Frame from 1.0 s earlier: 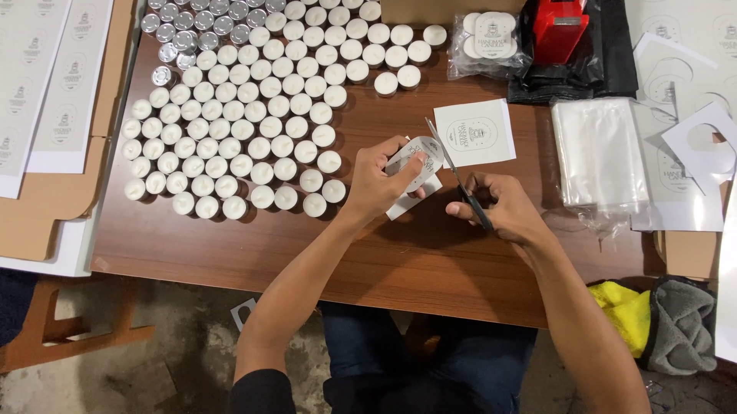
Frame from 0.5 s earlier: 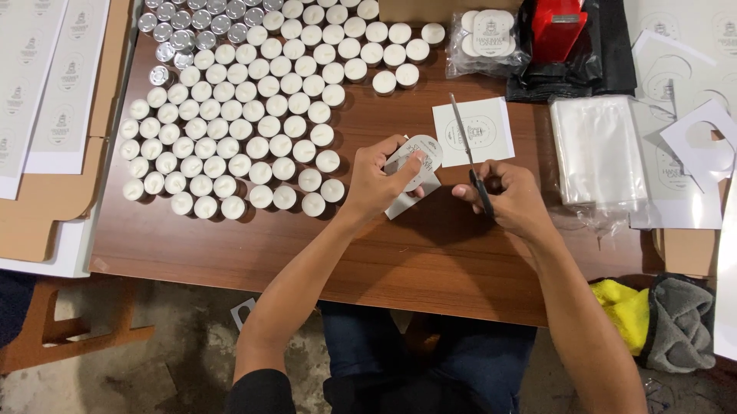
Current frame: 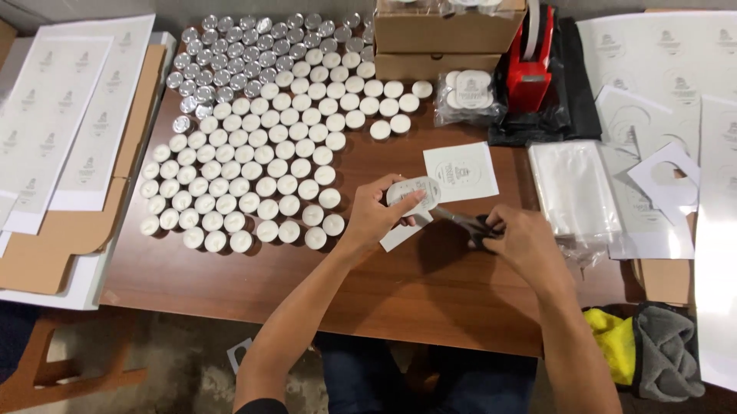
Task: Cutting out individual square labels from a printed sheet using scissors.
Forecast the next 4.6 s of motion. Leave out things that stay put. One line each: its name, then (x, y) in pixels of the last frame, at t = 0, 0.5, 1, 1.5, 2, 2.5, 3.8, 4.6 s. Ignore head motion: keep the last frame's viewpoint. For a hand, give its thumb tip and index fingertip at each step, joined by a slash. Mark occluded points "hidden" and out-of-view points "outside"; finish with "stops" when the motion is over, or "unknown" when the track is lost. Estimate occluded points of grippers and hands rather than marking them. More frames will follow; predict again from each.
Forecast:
black-handled scissors: (470, 224) (475, 249) (449, 256) stops
rounded printed label: (415, 193) (433, 222) (436, 237) (459, 198) stops
white paper offcut with hole: (404, 229) (387, 210) (387, 210) (387, 210) (388, 216) (422, 169) (628, 193) (628, 193)
square printed label sheet: (461, 173) (461, 173) (461, 173) (461, 173) (461, 173) (461, 173) (461, 173) (672, 163)
left hand: (424, 196)/(420, 196) (439, 224)/(434, 213) (441, 235)/(440, 221) (370, 158)/(384, 174) (354, 155)/(376, 173) (354, 161)/(373, 178) (392, 175)/(399, 197) (398, 183)/(397, 204)
right hand: (478, 240)/(488, 229) (482, 265)/(494, 248) (462, 231)/(456, 223) (471, 198)/(480, 189) (414, 206)/(413, 188) (450, 159)/(457, 147) (475, 204)/(481, 147) (696, 183)/(729, 159)

